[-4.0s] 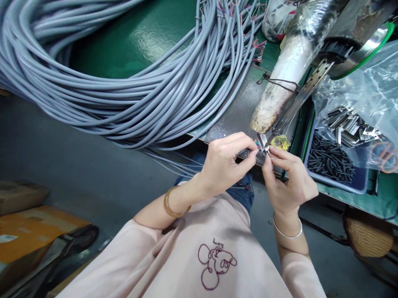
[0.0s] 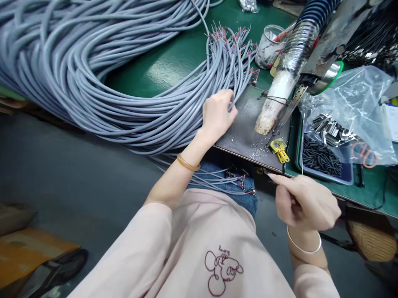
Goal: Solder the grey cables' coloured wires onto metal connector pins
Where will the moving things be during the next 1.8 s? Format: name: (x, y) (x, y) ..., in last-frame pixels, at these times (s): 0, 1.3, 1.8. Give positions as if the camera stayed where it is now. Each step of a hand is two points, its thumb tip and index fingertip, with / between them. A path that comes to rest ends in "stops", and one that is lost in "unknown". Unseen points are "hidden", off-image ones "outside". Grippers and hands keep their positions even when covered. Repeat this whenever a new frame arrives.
grey cable with metal connector: (231, 104) (249, 195) (250, 166)
left hand: (234, 107)/(235, 104) (226, 212)/(236, 198) (264, 167)/(258, 165)

